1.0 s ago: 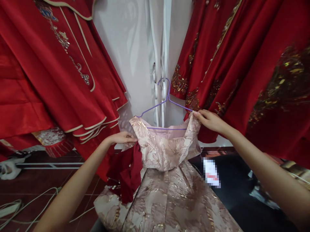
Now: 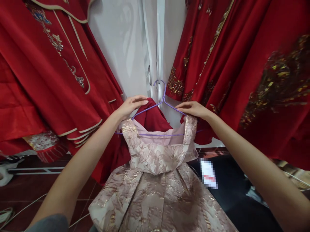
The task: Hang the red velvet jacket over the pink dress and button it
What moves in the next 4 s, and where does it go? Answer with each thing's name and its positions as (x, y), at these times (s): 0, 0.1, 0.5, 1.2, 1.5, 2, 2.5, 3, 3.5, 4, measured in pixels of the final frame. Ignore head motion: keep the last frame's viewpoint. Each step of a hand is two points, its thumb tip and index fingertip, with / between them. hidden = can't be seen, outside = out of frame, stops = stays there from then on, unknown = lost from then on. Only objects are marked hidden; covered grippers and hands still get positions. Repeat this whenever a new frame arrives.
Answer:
red velvet jacket: (151, 119) (151, 119) (155, 118) (161, 118) (162, 120) (163, 124) (160, 133) (159, 128) stops
left hand: (147, 102)/(148, 99) (148, 102)/(149, 100) (149, 103)/(150, 101) (136, 104)/(139, 101) (128, 112)/(123, 111) (129, 118)/(125, 117) (156, 133)/(155, 127) (158, 131)/(155, 127) (161, 134)/(161, 131) (164, 133)/(165, 131)
right hand: (177, 111)/(175, 109) (171, 111)/(168, 108) (167, 116)/(168, 115) (194, 106)/(188, 102) (210, 111)/(203, 110) (208, 127)/(208, 129) (161, 146)/(158, 143) (166, 138)/(165, 129) (165, 131)/(165, 129) (167, 131)/(166, 126)

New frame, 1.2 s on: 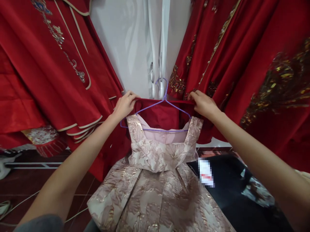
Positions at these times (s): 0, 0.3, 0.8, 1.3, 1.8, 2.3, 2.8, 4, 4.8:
red velvet jacket: (162, 116) (163, 118) (164, 122) (161, 131) (160, 126) (160, 127) (161, 125) (160, 123) (160, 133)
left hand: (137, 101)/(140, 98) (129, 109)/(124, 108) (130, 115)/(126, 114) (157, 131)/(156, 125) (159, 129)/(155, 125) (161, 132)/(161, 129) (165, 131)/(165, 129) (141, 141)/(141, 138) (150, 149)/(151, 146)
right hand: (196, 105)/(189, 101) (211, 111)/(204, 109) (209, 126)/(208, 129) (161, 143)/(158, 141) (167, 136)/(166, 127) (165, 129)/(165, 127) (168, 130)/(167, 125) (178, 141)/(177, 138) (168, 152)/(165, 143)

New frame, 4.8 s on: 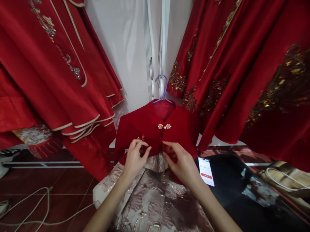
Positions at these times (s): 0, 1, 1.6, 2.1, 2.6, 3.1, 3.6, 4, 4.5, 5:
left hand: (149, 150)/(151, 146) (145, 145)/(144, 140) (143, 143)/(142, 132) (139, 160)/(142, 157) (142, 158)/(144, 158) (146, 159)/(147, 159) stops
right hand: (168, 153)/(164, 143) (149, 144)/(145, 141) (154, 141)/(149, 138) (163, 158)/(159, 154) (160, 165)/(159, 157) (152, 159)/(150, 155) (153, 160)/(147, 157) (153, 160)/(146, 154) (151, 158)/(147, 155) (160, 153)/(156, 150)

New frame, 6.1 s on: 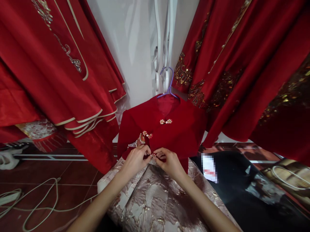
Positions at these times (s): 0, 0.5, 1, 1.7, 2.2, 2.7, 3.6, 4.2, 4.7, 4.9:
left hand: (150, 156)/(150, 156) (155, 157)/(153, 157) (150, 136)/(154, 129) (149, 138)/(151, 137) (153, 132)/(153, 132) (161, 127)/(168, 121) (162, 125)/(162, 123) (169, 122)/(166, 121) (166, 120)/(168, 121) (166, 118)/(165, 113)
right hand: (155, 158)/(154, 154) (158, 159)/(156, 157) (166, 161)/(164, 160) (170, 158)/(168, 156) (170, 158)/(168, 157) (173, 165)/(170, 163) (172, 165)/(169, 163) (170, 165)/(167, 164) (166, 157)/(165, 159) (167, 146)/(165, 145)

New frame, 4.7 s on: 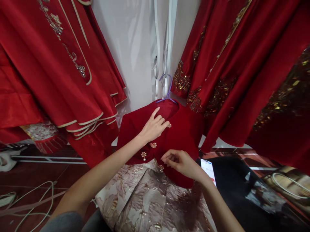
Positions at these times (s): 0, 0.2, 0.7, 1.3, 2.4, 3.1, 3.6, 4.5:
pink brocade dress: (156, 197) (156, 197) (156, 197) (156, 197) (169, 180) (169, 180) (167, 180) (168, 189)
red velvet jacket: (164, 138) (162, 138) (165, 122) (162, 116) (132, 178) (126, 181) stops
left hand: (165, 125)/(166, 125) (164, 123)/(164, 118) (144, 126)/(152, 111) (129, 111)/(128, 106) (138, 154)/(139, 157) (135, 115)/(137, 113) (132, 116)/(130, 117) (137, 139)/(136, 142)
right hand: (164, 161)/(163, 163) (165, 150)/(163, 149) (167, 128)/(177, 118) (184, 123)/(189, 118) (191, 114)/(188, 114) (204, 118)/(203, 114) (208, 119)/(206, 118) (214, 148)/(216, 148)

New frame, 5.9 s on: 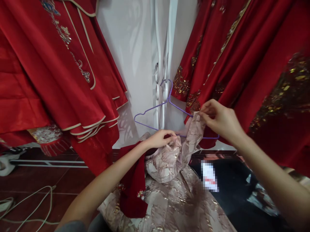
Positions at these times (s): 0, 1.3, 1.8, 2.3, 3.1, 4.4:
pink brocade dress: (172, 187) (166, 178) (166, 179) (162, 179) (164, 178) (164, 178)
red velvet jacket: (133, 184) (133, 184) (133, 184) (123, 169) (159, 118) (171, 120)
left hand: (179, 138)/(179, 141) (131, 120)/(130, 121) (138, 124)/(129, 115) (133, 151)/(130, 152) (150, 103)/(152, 98) (131, 115)/(132, 111)
right hand: (201, 115)/(202, 112) (191, 112)/(192, 115) (188, 113)/(189, 117) (188, 108)/(192, 118) (174, 115)/(175, 117) (219, 117)/(211, 113)

